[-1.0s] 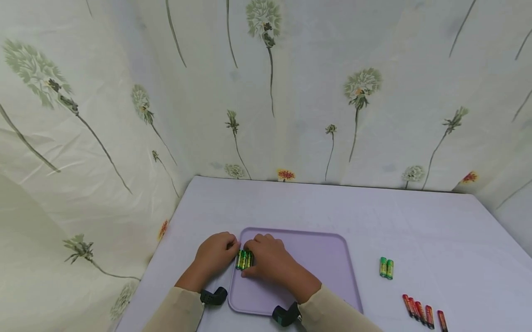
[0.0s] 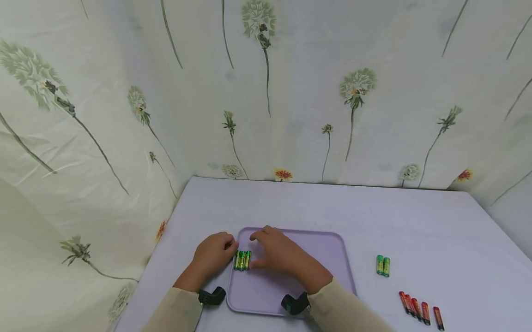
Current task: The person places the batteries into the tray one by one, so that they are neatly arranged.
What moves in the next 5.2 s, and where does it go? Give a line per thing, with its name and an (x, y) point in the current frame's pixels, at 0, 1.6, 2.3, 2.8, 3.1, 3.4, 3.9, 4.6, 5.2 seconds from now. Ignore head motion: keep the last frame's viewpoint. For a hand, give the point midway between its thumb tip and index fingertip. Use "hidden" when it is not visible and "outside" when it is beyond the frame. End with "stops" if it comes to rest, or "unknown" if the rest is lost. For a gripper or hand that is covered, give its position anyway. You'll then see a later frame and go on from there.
right hand: (260, 251) (325, 234) (360, 237) (372, 244) (377, 248) (383, 255) (384, 262) (387, 264) (389, 261)

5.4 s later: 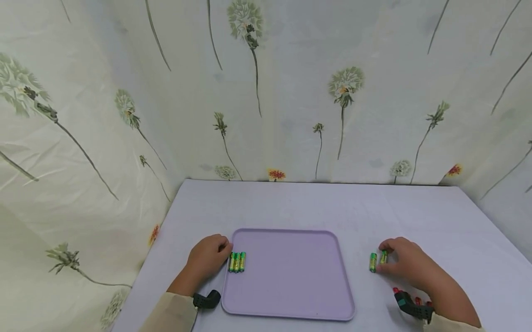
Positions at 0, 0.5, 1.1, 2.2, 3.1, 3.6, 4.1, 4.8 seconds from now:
green and yellow battery: (383, 258) (372, 244) (352, 239) (315, 239) (295, 244) (287, 248) (276, 251) (261, 254)
right hand: (382, 254) (371, 245) (353, 236) (320, 238) (300, 243) (293, 249) (283, 253) (268, 255)

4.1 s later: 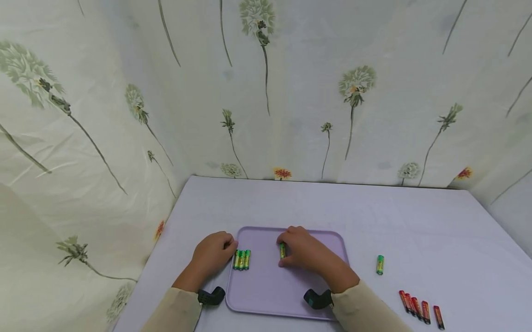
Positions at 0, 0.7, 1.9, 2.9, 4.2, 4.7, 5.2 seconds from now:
green and yellow battery: (283, 251) (267, 253) (253, 257) stops
right hand: (289, 253) (273, 254) (260, 258) (258, 258) (333, 231) (355, 237) (370, 248)

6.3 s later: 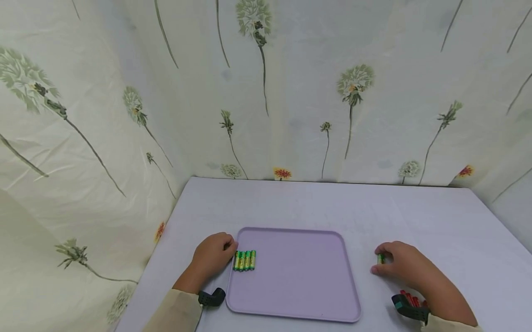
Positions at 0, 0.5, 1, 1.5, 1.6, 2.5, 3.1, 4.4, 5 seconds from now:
green and yellow battery: (381, 259) (370, 251) (351, 248) (333, 248) (331, 247) (302, 252) (292, 255) (267, 254) (262, 255)
right hand: (378, 258) (370, 250) (353, 244) (336, 245) (333, 246) (307, 253) (296, 257) (272, 254) (267, 255)

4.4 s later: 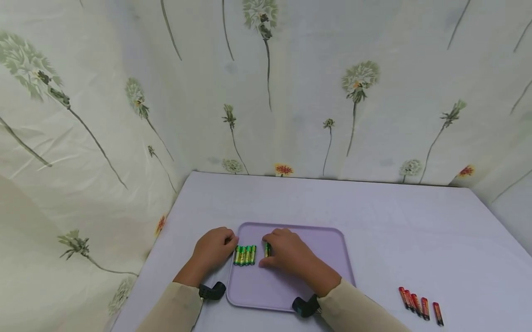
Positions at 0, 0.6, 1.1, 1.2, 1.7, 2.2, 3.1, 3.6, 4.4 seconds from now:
green and yellow battery: (268, 250) (262, 251) (258, 253) (258, 253) (258, 255) (257, 254) (263, 257) stops
right hand: (272, 250) (268, 251) (265, 254) (264, 255) (264, 257) (263, 256) (328, 224) (368, 231) (413, 271)

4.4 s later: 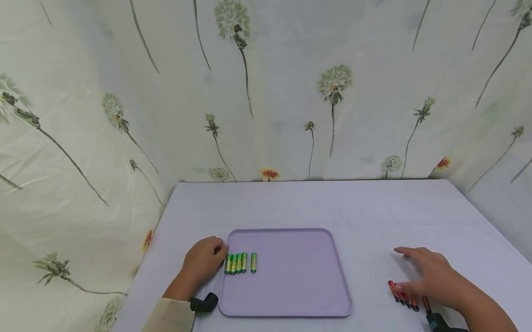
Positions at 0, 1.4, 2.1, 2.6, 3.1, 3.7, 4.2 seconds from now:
red and black battery: (415, 302) (415, 302) (415, 297) (414, 293) (398, 271) (367, 254) (334, 241)
right hand: (399, 264) (408, 293) (409, 294) (409, 291) (393, 270) (365, 253) (337, 241)

